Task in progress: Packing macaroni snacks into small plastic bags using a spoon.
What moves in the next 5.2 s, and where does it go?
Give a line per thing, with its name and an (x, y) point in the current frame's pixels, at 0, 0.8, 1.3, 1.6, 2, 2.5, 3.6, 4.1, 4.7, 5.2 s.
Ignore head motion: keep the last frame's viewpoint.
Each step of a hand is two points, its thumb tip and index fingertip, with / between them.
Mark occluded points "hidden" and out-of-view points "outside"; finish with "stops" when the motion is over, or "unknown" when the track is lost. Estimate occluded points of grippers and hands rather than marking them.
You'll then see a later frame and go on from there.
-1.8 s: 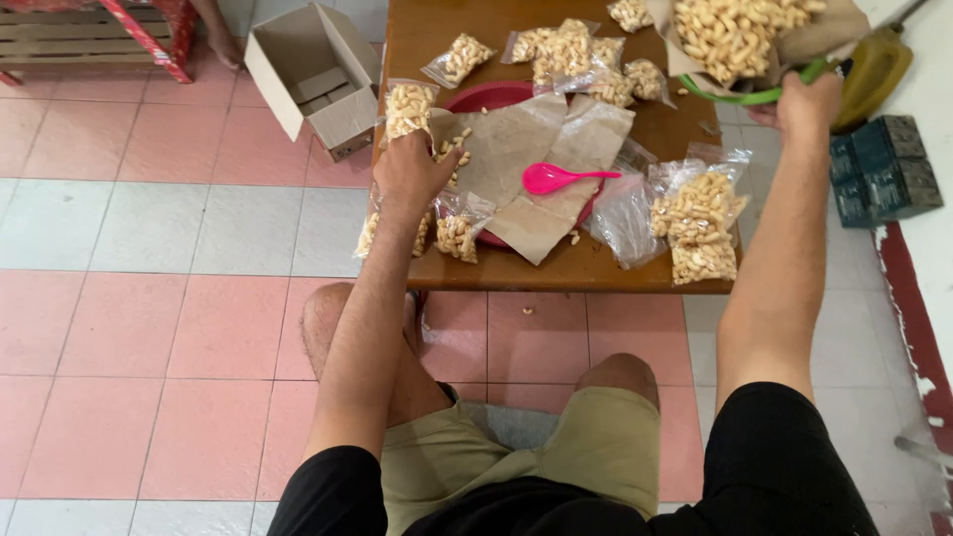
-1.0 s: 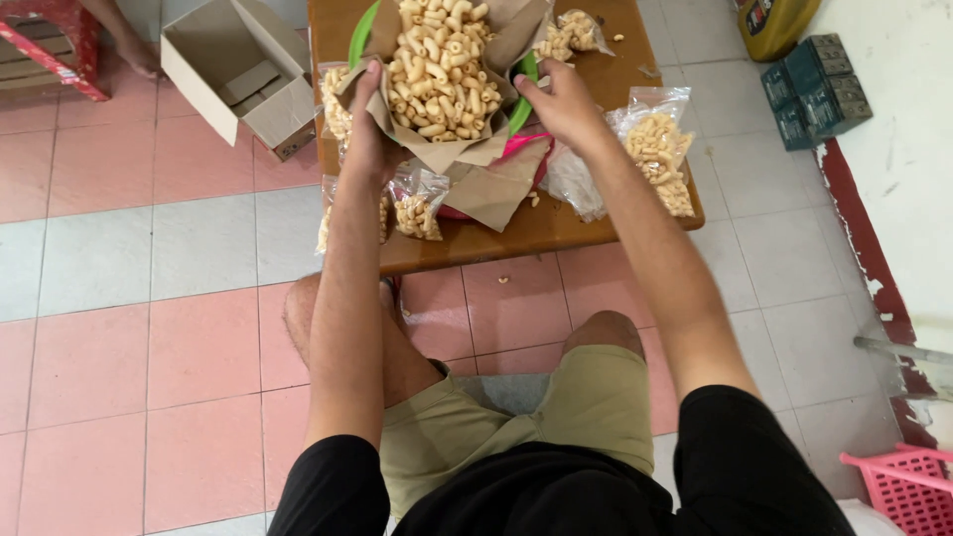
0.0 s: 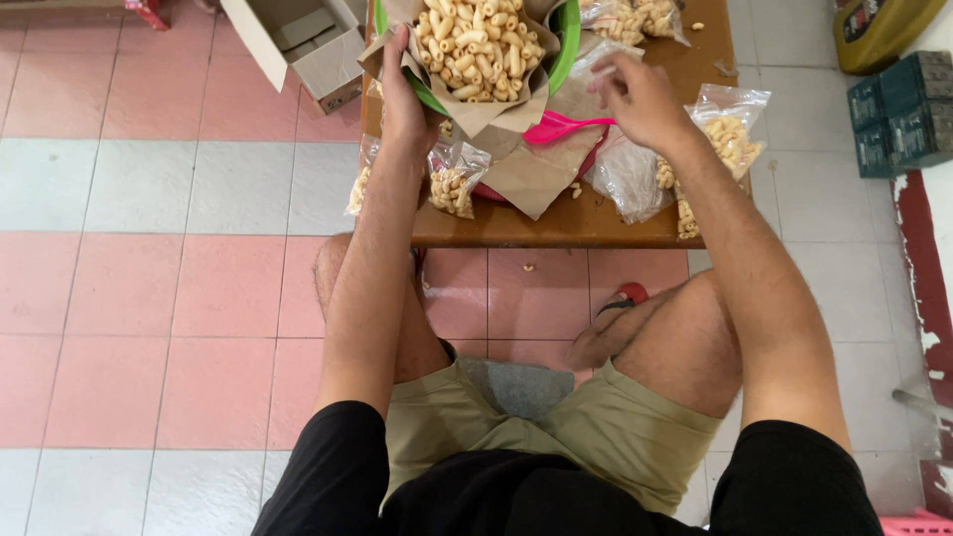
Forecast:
pink plastic spoon: (557, 128) (561, 104) (601, 18) (553, 29) (567, 12) (560, 56) (549, 25) (560, 53) (565, 35) (563, 38)
left hand: (406, 29)/(445, 26) (405, 22)/(429, 24) (403, 20)/(417, 27) (422, 27)/(435, 37) (407, 29)/(432, 40) (404, 28)/(426, 42) (420, 32)/(431, 42) (419, 31)/(435, 44) (429, 29)/(427, 24) (429, 29)/(430, 38)
right hand: (604, 80)/(589, 75) (595, 121)/(584, 107) (628, 51)/(625, 26) (587, 60)/(579, 28) (604, 43)/(598, 17) (598, 69)/(587, 51) (582, 58)/(578, 26) (590, 73)/(585, 48) (582, 68)/(576, 56) (586, 69)/(581, 55)

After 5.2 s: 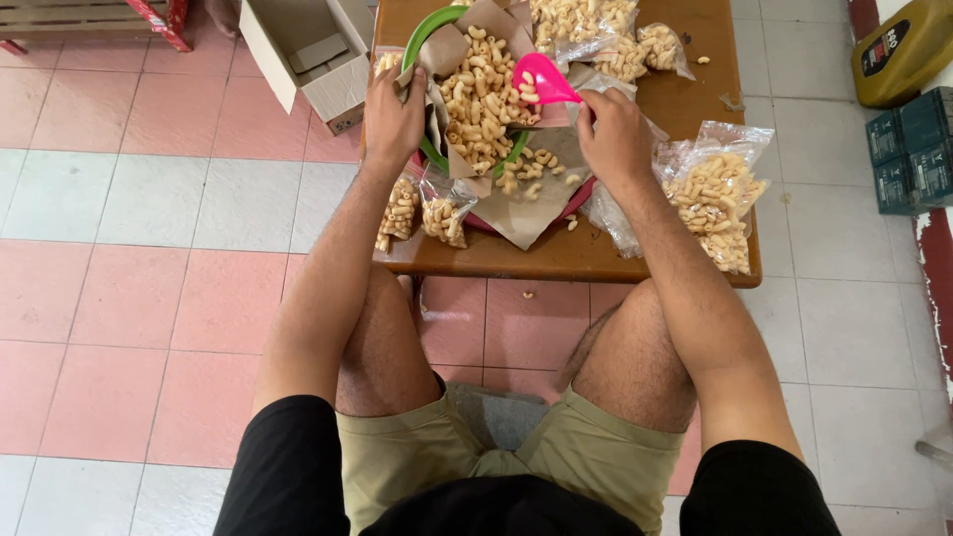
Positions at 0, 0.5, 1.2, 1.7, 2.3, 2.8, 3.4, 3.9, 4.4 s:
green paper-lined bowl of macaroni snacks: (475, 89) (480, 90) (484, 91) (490, 97) (504, 116) (502, 109) (499, 102) (497, 96) (498, 92)
pink plastic spoon: (548, 80) (571, 61) (551, 79) (539, 74) (535, 93) (536, 90) (533, 80) (526, 100) (543, 85)
left hand: (420, 65)/(424, 73) (419, 62)/(407, 67) (429, 68)/(417, 71) (439, 70)/(425, 77) (455, 80)/(443, 77) (454, 73)/(438, 79) (446, 68)/(433, 78) stops
right hand: (580, 107)/(576, 93) (604, 92)/(604, 70) (578, 113)/(579, 85) (567, 112)/(567, 85) (548, 124)/(546, 94) (558, 127)/(558, 100) (569, 121)/(564, 87) (558, 132)/(553, 106) (568, 123)/(564, 90)

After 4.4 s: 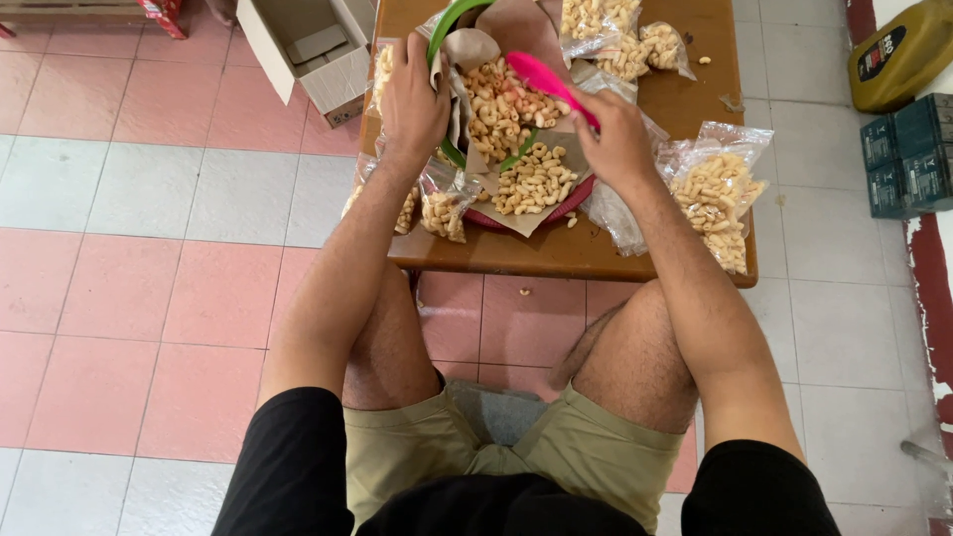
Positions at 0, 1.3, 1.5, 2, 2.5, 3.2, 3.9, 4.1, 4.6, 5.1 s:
green paper-lined bowl of macaroni snacks: (502, 86) (485, 75) (498, 82) (490, 81) (514, 85) (518, 88) (504, 96) (500, 103) (505, 110) (508, 113)
pink plastic spoon: (546, 80) (577, 77) (559, 81) (579, 71) (549, 78) (551, 84) (560, 72) (575, 73) (554, 204) (548, 237)
left hand: (445, 57)/(429, 58) (431, 54)/(418, 51) (438, 51)/(427, 55) (429, 50)/(415, 52) (456, 60)/(443, 63) (463, 63)/(451, 65) (452, 62)/(440, 65) (443, 64)/(430, 37) (437, 69)/(432, 40) (439, 67)/(439, 48)
right hand: (571, 119)/(568, 86) (602, 106)/(601, 82) (575, 121)/(574, 97) (600, 102)/(605, 75) (570, 114)/(568, 92) (567, 113)/(566, 92) (579, 109)/(582, 81) (602, 101)/(601, 94) (600, 223)/(600, 210) (605, 230)/(597, 229)

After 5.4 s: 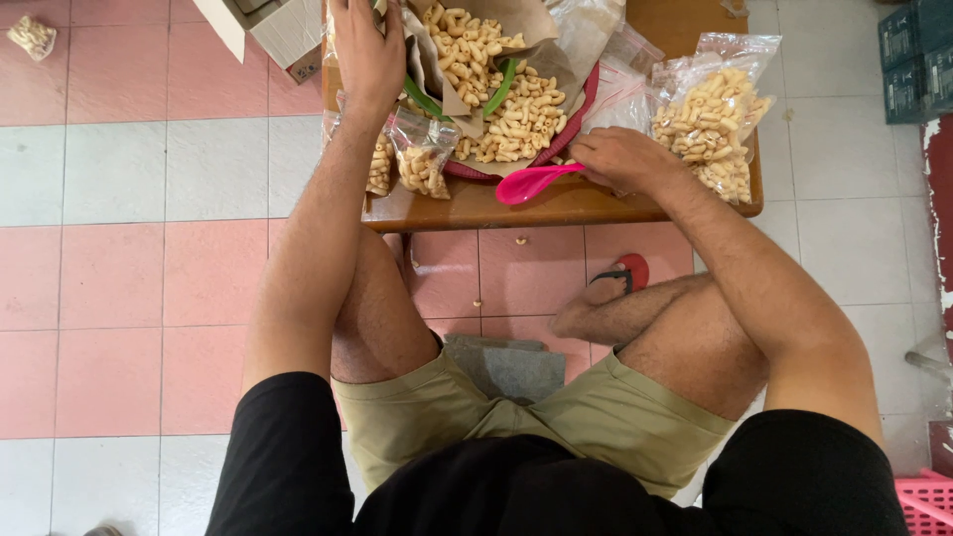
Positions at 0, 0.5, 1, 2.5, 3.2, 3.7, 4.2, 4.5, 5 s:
green paper-lined bowl of macaroni snacks: (471, 45) (464, 41) (463, 39) (462, 27) (459, 17) (459, 19) (423, 6) (431, 9) (453, 17)
pink plastic spoon: (532, 182) (503, 153) (507, 183) (499, 190) (503, 191) (495, 119) outside outside outside
right hand: (593, 163)/(586, 164) (547, 158)/(566, 148) (560, 166)/(564, 170) (559, 173)/(547, 168) (559, 171)/(543, 164) (542, 123)/(534, 125) (533, 5)/(540, 28) (531, 16)/outside (520, 19)/outside

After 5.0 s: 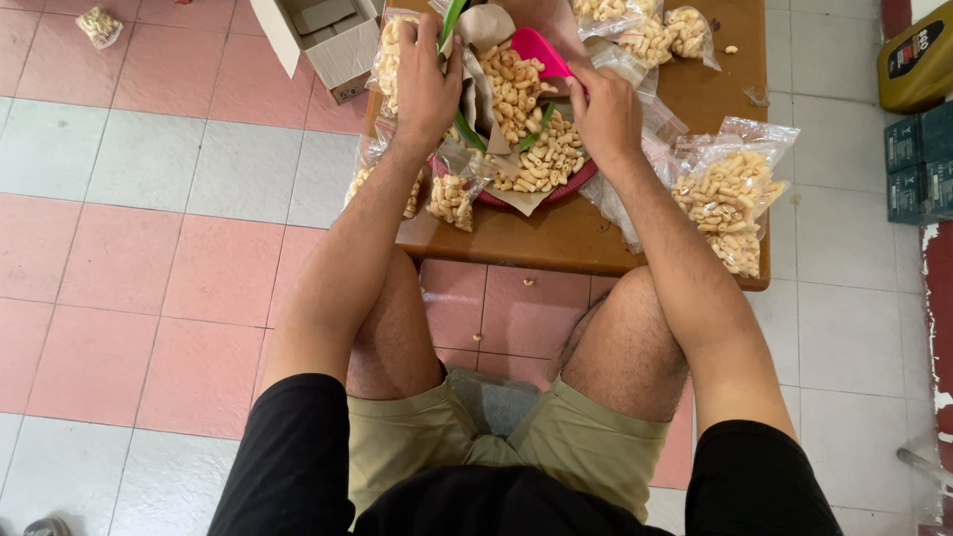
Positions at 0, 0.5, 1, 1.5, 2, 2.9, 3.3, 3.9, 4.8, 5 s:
green paper-lined bowl of macaroni snacks: (509, 71) (517, 71) (506, 64) (478, 55) (480, 54) (487, 61) (481, 59) (496, 60) (505, 66) (519, 75)
pink plastic spoon: (542, 57) (554, 69) (552, 57) (552, 60) (539, 170) (555, 76) (535, 75) (545, 67) (574, 38) (563, 59)
left hand: (454, 38)/(443, 36) (455, 33)/(444, 39) (445, 35)/(432, 37) (428, 38)/outside (430, 43)/outside (421, 24)/outside (412, 25)/(400, 10) (429, 25)/(413, 17) (443, 29)/outside (461, 35)/(450, 27)
right hand: (567, 82)/(572, 62) (567, 85)/(563, 79) (573, 82)/(571, 69) (584, 86)/(589, 84) (581, 214)/(580, 190) (594, 102)/(612, 121) (568, 100)/(574, 82) (561, 100)/(576, 84) (594, 83)/(601, 48) (585, 87)/(587, 66)

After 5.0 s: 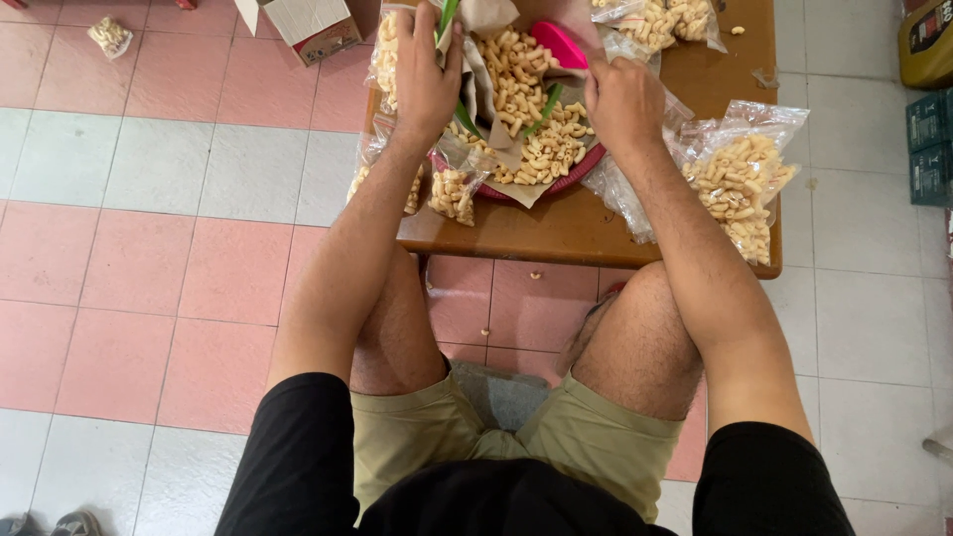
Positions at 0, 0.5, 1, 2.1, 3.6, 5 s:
green paper-lined bowl of macaroni snacks: (514, 64) (500, 54) (504, 59) (518, 65) (496, 60) (511, 45)
pink plastic spoon: (560, 46) (537, 40) (554, 49) (536, 53) (550, 41) (560, 34)
left hand: (453, 25)/(441, 19) (436, 21)/(424, 6) (443, 24)/(433, 26) (457, 26)/(445, 28) (433, 15)/outside (450, 25)/(436, 21)
right hand: (583, 74)/(585, 52) (572, 72)/(571, 50) (578, 75)/(577, 54) (564, 78)/(558, 62) (586, 66)/(583, 44) (587, 69)/(588, 39)

